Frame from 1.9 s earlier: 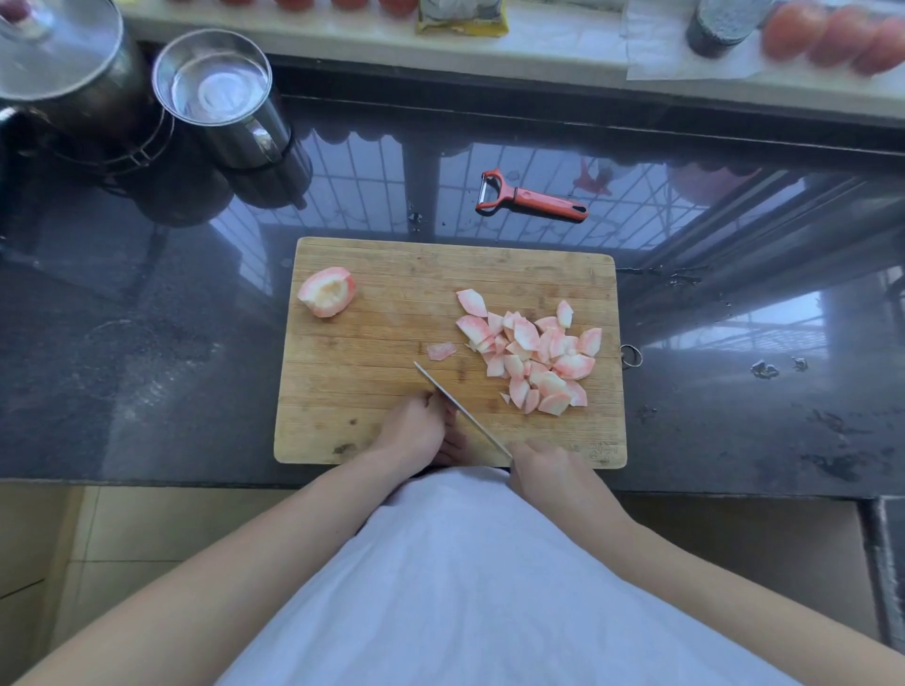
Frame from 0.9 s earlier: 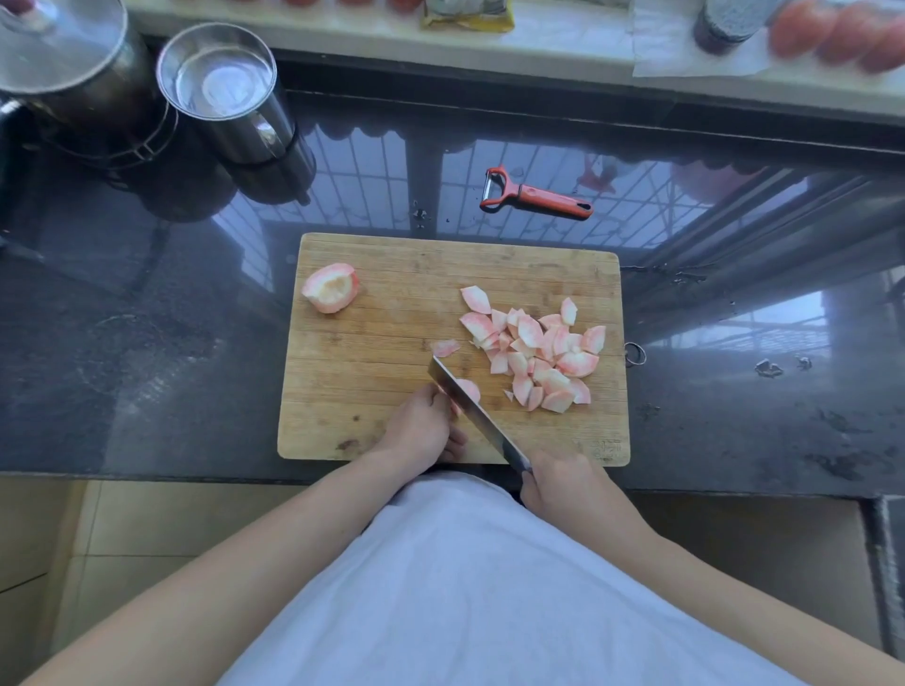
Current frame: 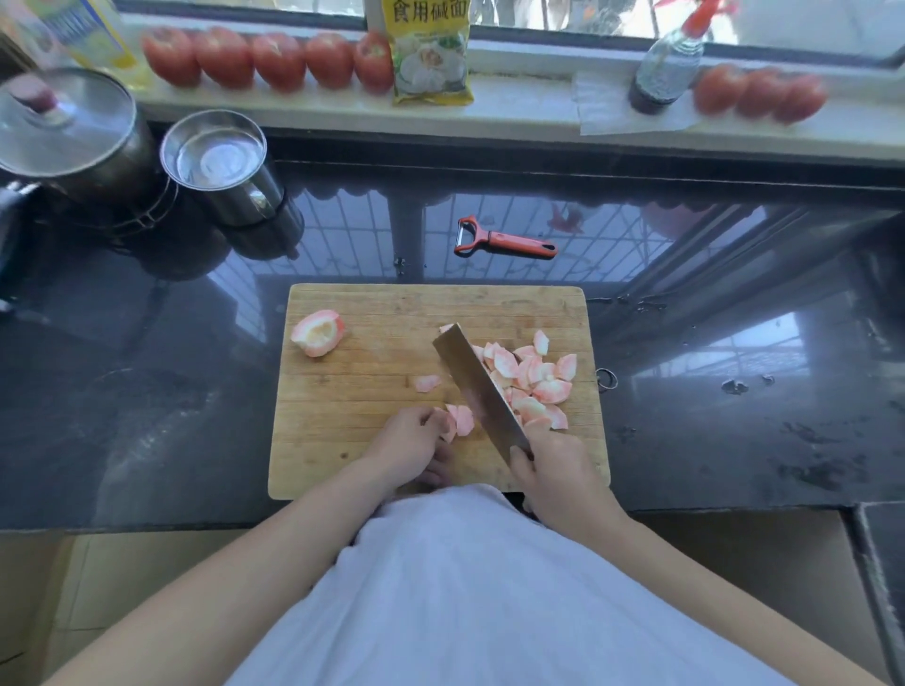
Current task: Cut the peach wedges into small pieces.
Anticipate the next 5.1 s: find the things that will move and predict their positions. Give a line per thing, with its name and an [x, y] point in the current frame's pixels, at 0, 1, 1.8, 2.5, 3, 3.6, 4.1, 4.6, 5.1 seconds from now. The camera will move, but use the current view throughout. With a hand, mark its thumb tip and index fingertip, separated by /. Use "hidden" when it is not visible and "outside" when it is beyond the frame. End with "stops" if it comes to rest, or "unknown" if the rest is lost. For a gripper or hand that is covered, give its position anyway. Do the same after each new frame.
cleaver with wooden handle: [489, 405] [559, 410] [568, 446] [524, 519] [437, 424] [415, 438] [455, 435] [425, 441] [406, 462]
large peach wedge: [318, 332] [318, 332] [318, 332] [323, 331] [389, 420] [382, 429] [379, 431] [386, 438] [390, 438]
left hand: [437, 412]/[450, 432] [481, 386]/[505, 391] [501, 371]/[519, 334] [325, 298]/[326, 298] [393, 435]/[381, 408] [366, 425]/[359, 423] [346, 414]/[370, 384] [378, 426]/[371, 442] [380, 418]/[366, 433]
right hand: [521, 444]/[526, 453] [623, 416]/[601, 423] [645, 486]/[629, 466] [528, 529]/[509, 508] [455, 474]/[451, 478] [444, 486]/[446, 504] [475, 485]/[472, 507] [451, 495]/[452, 515] [442, 509]/[436, 495]

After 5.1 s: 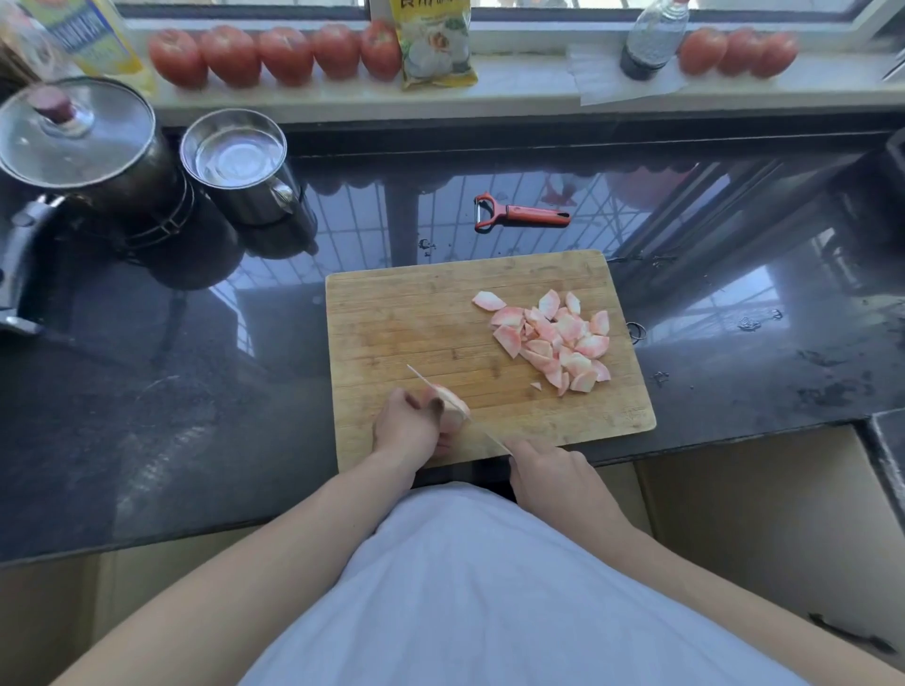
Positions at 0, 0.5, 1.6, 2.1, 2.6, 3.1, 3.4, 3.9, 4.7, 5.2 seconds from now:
cleaver with wooden handle: [475, 426] [475, 420] [476, 407] [461, 369] [478, 402] [450, 381] [484, 396] [477, 406] stops
large peach wedge: [447, 410] [447, 409] [438, 390] stops
left hand: [439, 391]/[426, 407] [437, 393]/[427, 404] [446, 376]/[438, 390] [439, 371]/[423, 378] [449, 374]/[420, 383] [438, 369]/[420, 370] [443, 377]/[423, 379] [449, 377]/[439, 389] [441, 376]/[423, 389] [447, 391]/[431, 395]
right hand: [520, 463]/[508, 453] [520, 460]/[511, 457] [539, 472]/[530, 457] [507, 406]/[494, 409] [521, 435]/[524, 445] [502, 416]/[496, 416] [531, 430]/[533, 441] [532, 438]/[518, 433] [513, 429]/[530, 443] [531, 434]/[524, 439]

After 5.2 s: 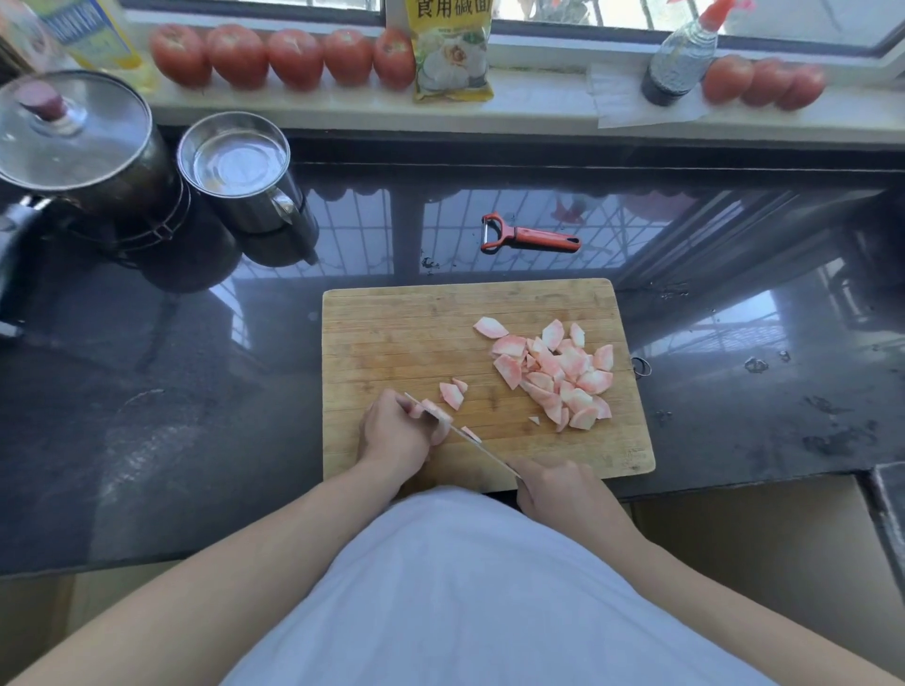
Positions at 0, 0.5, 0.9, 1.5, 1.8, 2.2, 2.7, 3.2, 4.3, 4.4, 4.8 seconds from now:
cleaver with wooden handle: [478, 444] [455, 428] [493, 412] [482, 444] [467, 430] [482, 424] [485, 446] [463, 412] [470, 437] [453, 424] [506, 408]
left hand: [442, 425]/[425, 425] [441, 412]/[427, 405] [437, 416]/[424, 408] [438, 412]/[421, 414] [442, 406]/[422, 404] [430, 409]/[415, 407] [438, 409]/[417, 409] [435, 414]/[415, 402] [425, 407]/[413, 410] stops
right hand: [527, 480]/[519, 480] [502, 458]/[498, 461] [533, 456]/[538, 476] [522, 478]/[534, 497] [511, 466]/[516, 479] [523, 466]/[531, 488] [531, 478]/[536, 497] [501, 452]/[501, 470] [517, 471]/[523, 488] [502, 457]/[499, 467] [539, 448]/[541, 473]

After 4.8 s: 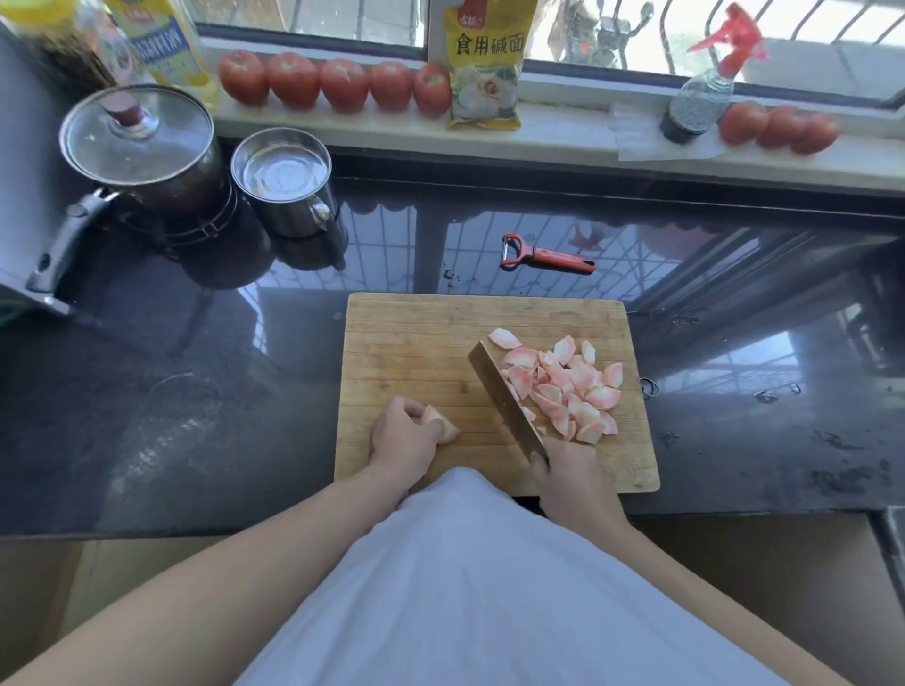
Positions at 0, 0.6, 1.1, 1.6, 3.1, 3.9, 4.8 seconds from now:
cleaver with wooden handle: [515, 413] [481, 443] [454, 423] [523, 409] [503, 416] [502, 416] [493, 415]
large peach wedge: [440, 424] [441, 426] [439, 423] [455, 408] stops
left hand: [434, 412]/[424, 411] [436, 410]/[427, 414] [441, 412]/[433, 410] [461, 400]/[459, 405] [462, 397]/[459, 414] [452, 398]/[460, 416] [446, 405]/[462, 417]
right hand: [544, 455]/[545, 478] [523, 478]/[531, 494] [496, 456]/[497, 466] [546, 446]/[544, 462] [534, 455]/[547, 471] [534, 458]/[550, 475] [526, 451]/[537, 469]

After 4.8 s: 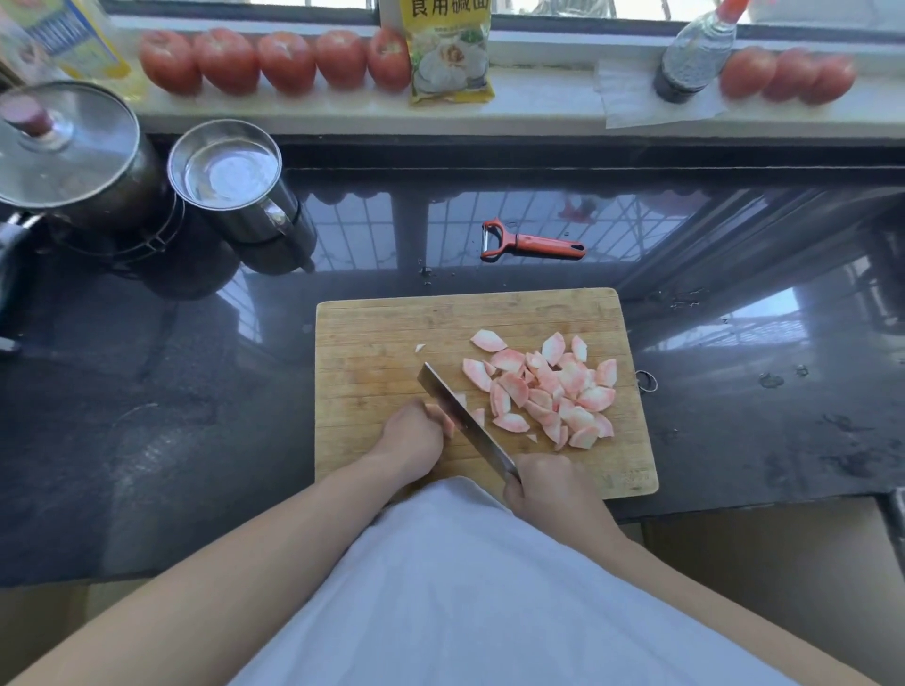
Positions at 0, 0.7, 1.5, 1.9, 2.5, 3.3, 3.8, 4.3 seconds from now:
cleaver with wooden handle: [477, 433] [477, 436] [477, 439] [437, 398] [477, 444] [484, 410] [464, 414] [427, 436]
large peach wedge: [443, 420] [441, 420] [440, 420] [442, 423] [441, 423] [418, 412] [423, 414] [369, 446]
left hand: [428, 420]/[446, 432] [431, 420]/[447, 429] [433, 419]/[445, 430] [429, 424]/[448, 433] [434, 416]/[449, 435] [414, 410]/[416, 414] [437, 411]/[423, 403] [349, 453]/[361, 451]
right hand: [514, 470]/[525, 491] [518, 477]/[527, 498] [517, 484]/[528, 506] [479, 438]/[478, 446] [517, 483]/[524, 502] [514, 453]/[522, 480] [498, 458]/[503, 474] [461, 474]/[461, 490]

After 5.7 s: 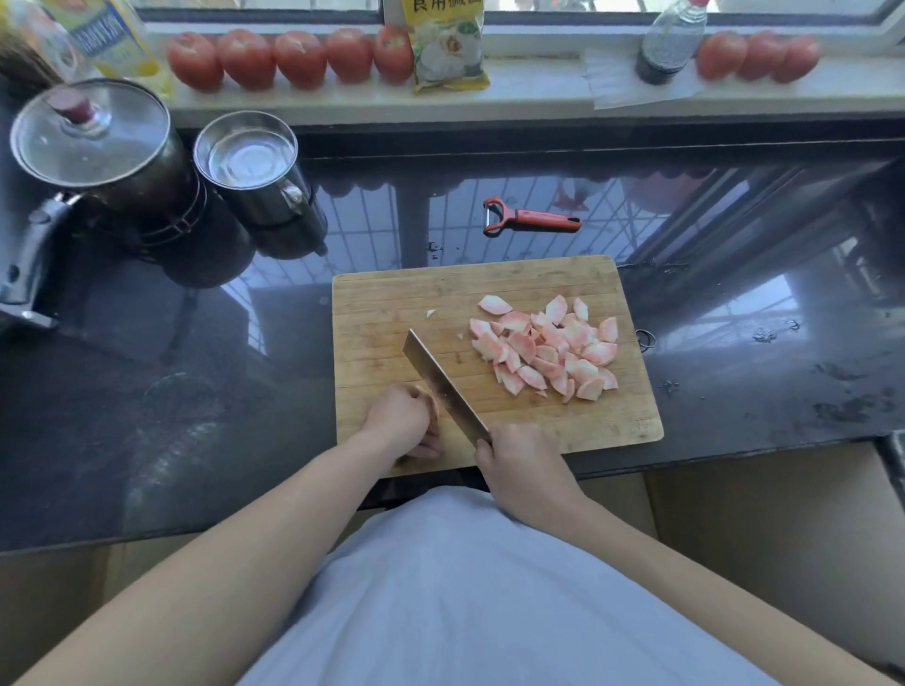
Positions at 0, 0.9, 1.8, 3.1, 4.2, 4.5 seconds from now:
cleaver with wooden handle: [455, 402] [447, 387] [455, 412] [513, 350] [607, 367] [619, 364]
left hand: [421, 403]/[434, 412] [426, 398]/[438, 413] [442, 395]/[444, 405] [474, 362]/[471, 371] [573, 394]/[584, 387] [577, 396]/[582, 385]
right hand: [489, 439]/[502, 464] [483, 428]/[494, 451] [503, 448]/[503, 466] [538, 389]/[532, 400] [669, 391]/[657, 377] [677, 401]/[674, 385]

